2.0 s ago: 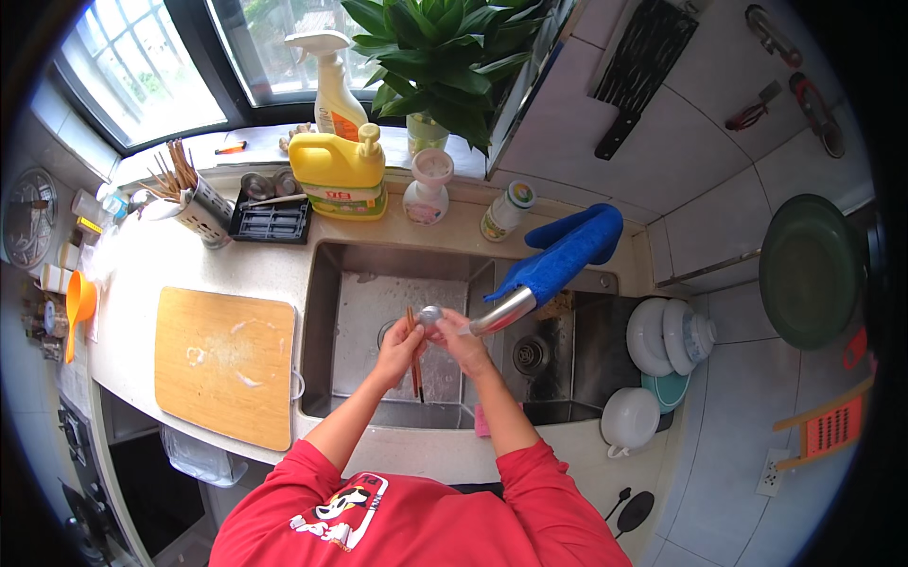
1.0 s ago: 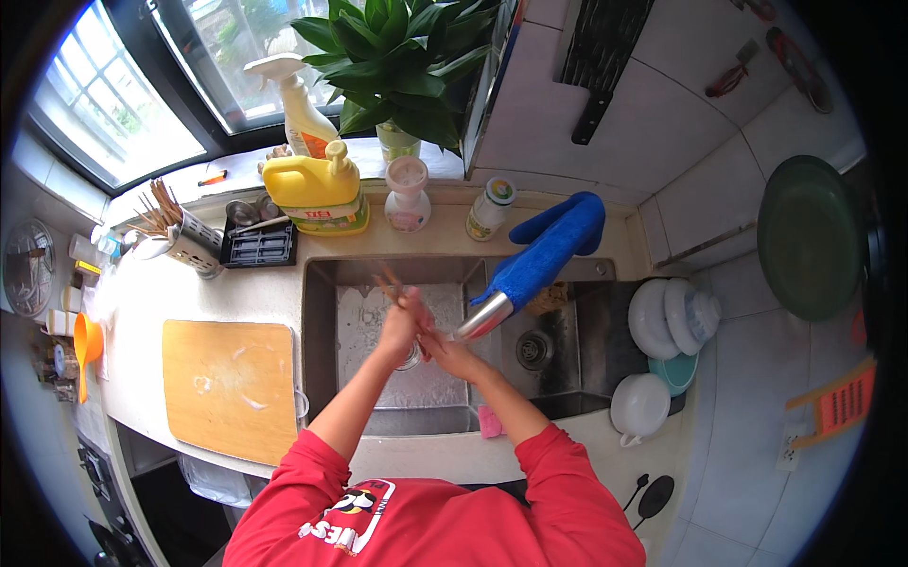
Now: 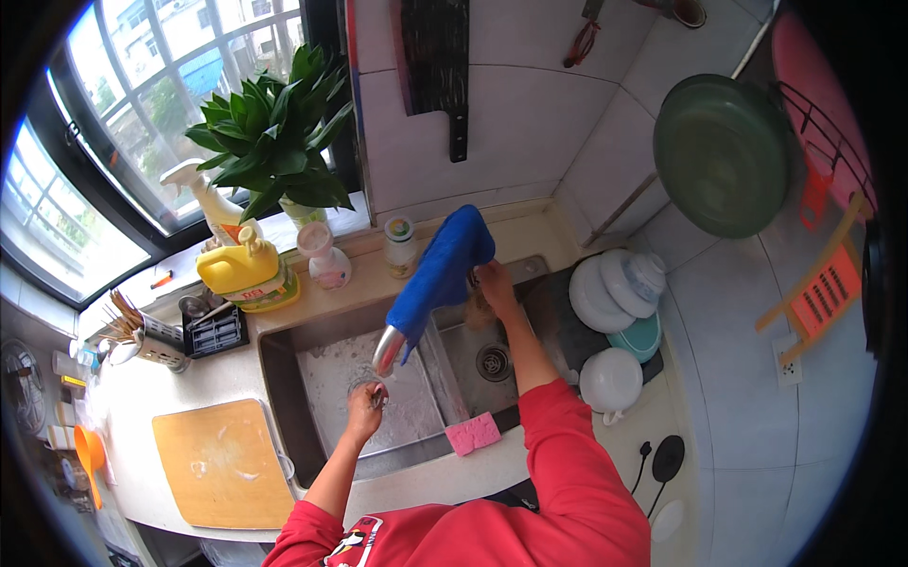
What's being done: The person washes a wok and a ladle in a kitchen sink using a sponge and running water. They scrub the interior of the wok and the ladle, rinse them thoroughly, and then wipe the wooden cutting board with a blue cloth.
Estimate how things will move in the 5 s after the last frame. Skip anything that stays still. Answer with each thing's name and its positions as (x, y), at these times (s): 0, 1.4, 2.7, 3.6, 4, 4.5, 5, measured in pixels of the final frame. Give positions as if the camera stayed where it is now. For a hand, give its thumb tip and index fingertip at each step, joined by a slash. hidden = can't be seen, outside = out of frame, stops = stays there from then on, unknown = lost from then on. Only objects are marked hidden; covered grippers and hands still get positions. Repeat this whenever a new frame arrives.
bunch of wooden chopsticks with a metal spoon: (377, 397) (622, 336) (650, 364) hidden hidden hidden hidden
left hand: (379, 390)/(382, 397) (387, 469)/(371, 456) (403, 454)/(398, 443) (234, 524)/(232, 518) (317, 491)/(313, 479) (306, 474)/(302, 459) (340, 545)/(342, 536)
right hand: (477, 264)/(475, 260) (628, 346)/(628, 338) (571, 390)/(564, 379) (343, 478)/(340, 467) (319, 470)/(320, 464) (459, 478)/(455, 469) (375, 489)/(373, 482)

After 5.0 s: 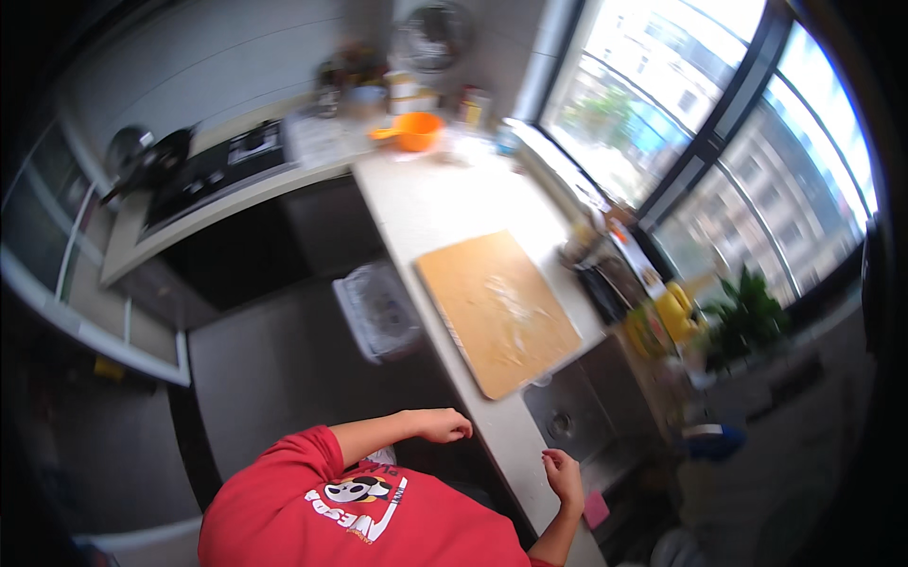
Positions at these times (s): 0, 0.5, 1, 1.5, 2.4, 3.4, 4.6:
black wok with wooden handle: (166, 157) (166, 157) (166, 157) (166, 157) (160, 164) (160, 151) (531, 402)
metal spatula ladle with wooden handle: hidden (166, 164) (166, 164) (164, 164) (140, 141) (126, 155) (451, 486)
left hand: (460, 435)/(467, 435) (248, 406)/(252, 404) (180, 344)/(184, 341) (121, 249)/(124, 246) (125, 203)/(127, 208) (113, 203)/(118, 200) (367, 394)/(379, 389)
right hand: (547, 457)/(546, 453) (326, 345)/(326, 344) (246, 255)/(247, 255) (182, 168)/(179, 180) (151, 148)/(157, 148) (118, 190)/(131, 179) (407, 561)/(433, 558)

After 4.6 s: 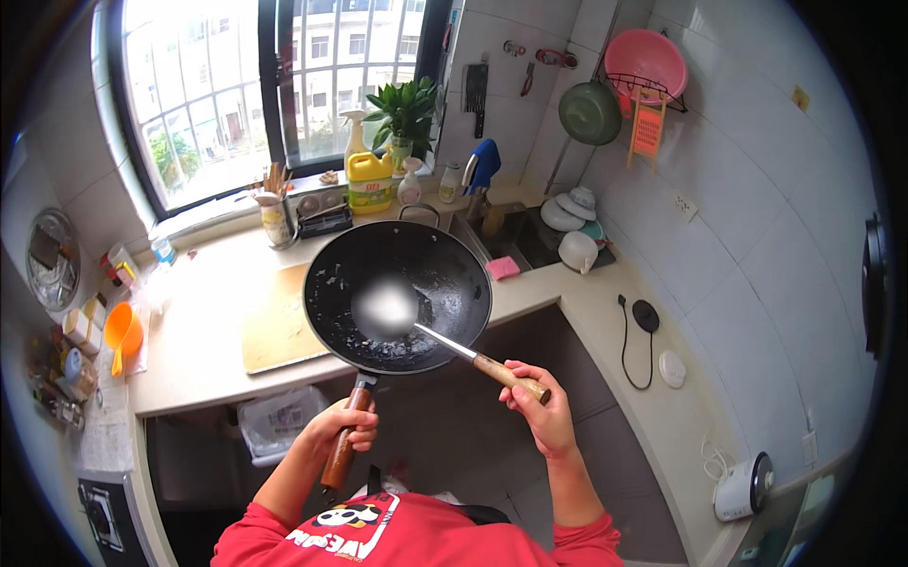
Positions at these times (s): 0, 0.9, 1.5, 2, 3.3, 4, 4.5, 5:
black wok with wooden handle: (397, 296) (432, 242) (428, 249) stops
metal spatula ladle with wooden handle: (454, 344) (476, 247) (467, 251) (464, 267) (454, 265) (483, 224) (471, 224) (453, 235)
left hand: (371, 419)/(366, 412) (462, 306)/(455, 311) (459, 321)/(453, 325) (457, 330)/(440, 341) (459, 342)/(440, 343) stops
right hand: (516, 389)/(514, 372) (514, 260)/(507, 254) (508, 270)/(502, 263) (502, 293)/(496, 283) (490, 285)/(488, 286) (506, 206)/(498, 212) (490, 201)/(483, 211) (473, 208)/(467, 221)

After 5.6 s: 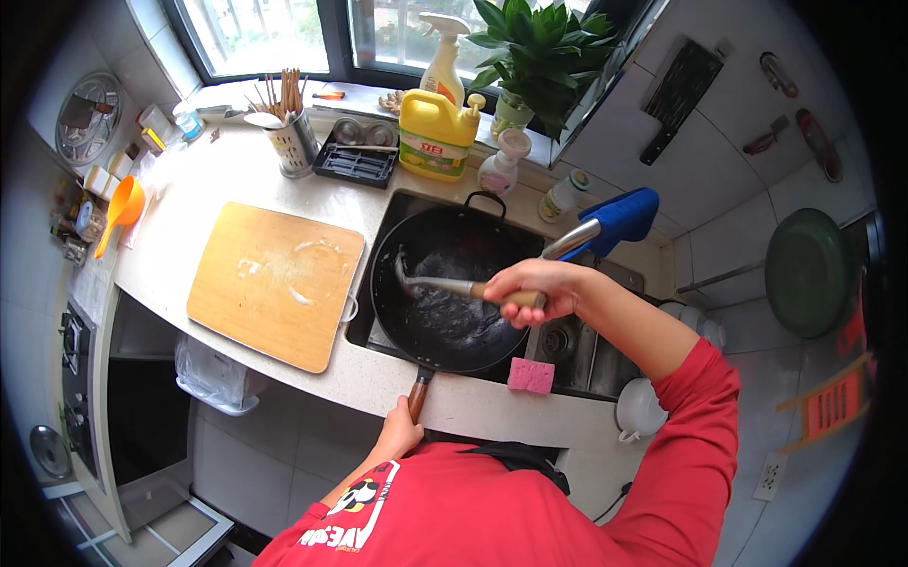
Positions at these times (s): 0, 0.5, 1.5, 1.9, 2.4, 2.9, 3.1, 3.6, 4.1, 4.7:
metal spatula ladle with wooden handle: (458, 286) (467, 249) (488, 271) (490, 325) (501, 341) (489, 319) (489, 319) (488, 315) (509, 331) (485, 316)
left hand: (418, 424)/(407, 408) (416, 425)/(406, 407) (415, 422)/(403, 405) (334, 341)/(320, 341) (354, 354)/(341, 362) (415, 423)/(393, 420) (415, 426)/(394, 422) (419, 425)/(408, 424) (425, 424)/(415, 428) (427, 425)/(417, 428)
right hand: (494, 293)/(501, 299) (500, 240)/(513, 256) (532, 291)/(513, 298) (538, 370)/(516, 361) (548, 393)/(536, 370) (583, 281)/(584, 278) (606, 239)/(600, 242) (541, 359)/(541, 345) (569, 349)/(547, 337) (536, 339)/(518, 325)

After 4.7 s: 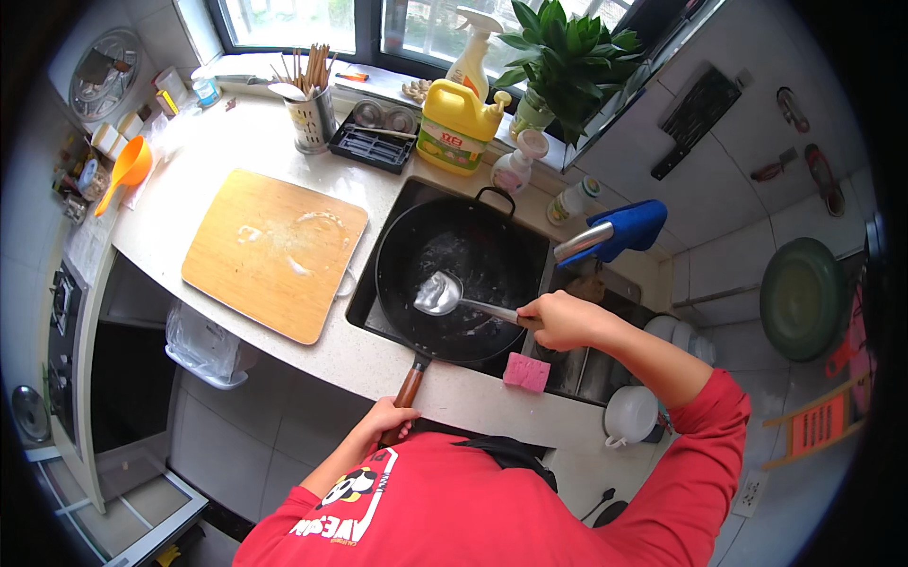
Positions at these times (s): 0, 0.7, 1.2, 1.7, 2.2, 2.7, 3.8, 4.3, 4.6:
black wok with wooden handle: (458, 279) (457, 280) (457, 278) (457, 276) (452, 260) (454, 259) (452, 279) stops
metal spatula ladle with wooden handle: (490, 309) (481, 315) (492, 326) (492, 331) (503, 336) (529, 329) (470, 328) (457, 338) (451, 339)
left hand: (419, 413)/(409, 415) (419, 415)/(410, 417) (409, 406)/(414, 417) (400, 412)/(400, 411) (401, 416)/(393, 411) (392, 411)/(388, 400) (396, 405)/(387, 408) (406, 381)/(393, 375) (456, 396)/(438, 399)
right hand: (542, 334)/(524, 320) (520, 309)/(518, 318) (531, 330)/(526, 335) (534, 363)/(524, 345) (547, 389)/(538, 369) (561, 393)/(558, 372) (486, 381)/(472, 365) (527, 366)/(538, 346) (523, 372)/(524, 359)

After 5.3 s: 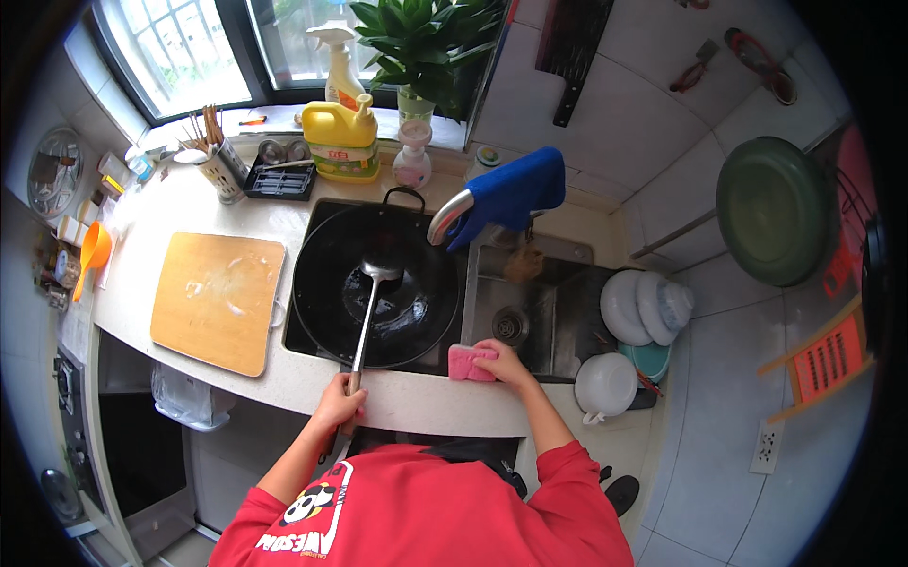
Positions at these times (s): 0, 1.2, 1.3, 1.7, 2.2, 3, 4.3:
metal spatula ladle with wooden handle: (365, 332) (358, 342) (358, 342) (358, 342) (358, 342) (358, 342) (205, 319)
tan loofah scrubber: (524, 264) (377, 298) (352, 250) (363, 160) (364, 140) (401, 240) (391, 288)
left hand: (364, 391)/(355, 380) (308, 233)/(307, 239) (308, 144)/(313, 141) (374, 96)/(375, 97) (369, 101)/(370, 105) (348, 260)/(331, 268) (219, 381)/(209, 378)
right hand: (472, 361)/(473, 348) (392, 313)/(390, 280) (362, 271)/(372, 245) (355, 172)/(382, 158) (362, 155)/(382, 138) (408, 258)/(419, 233) (402, 304)/(392, 284)

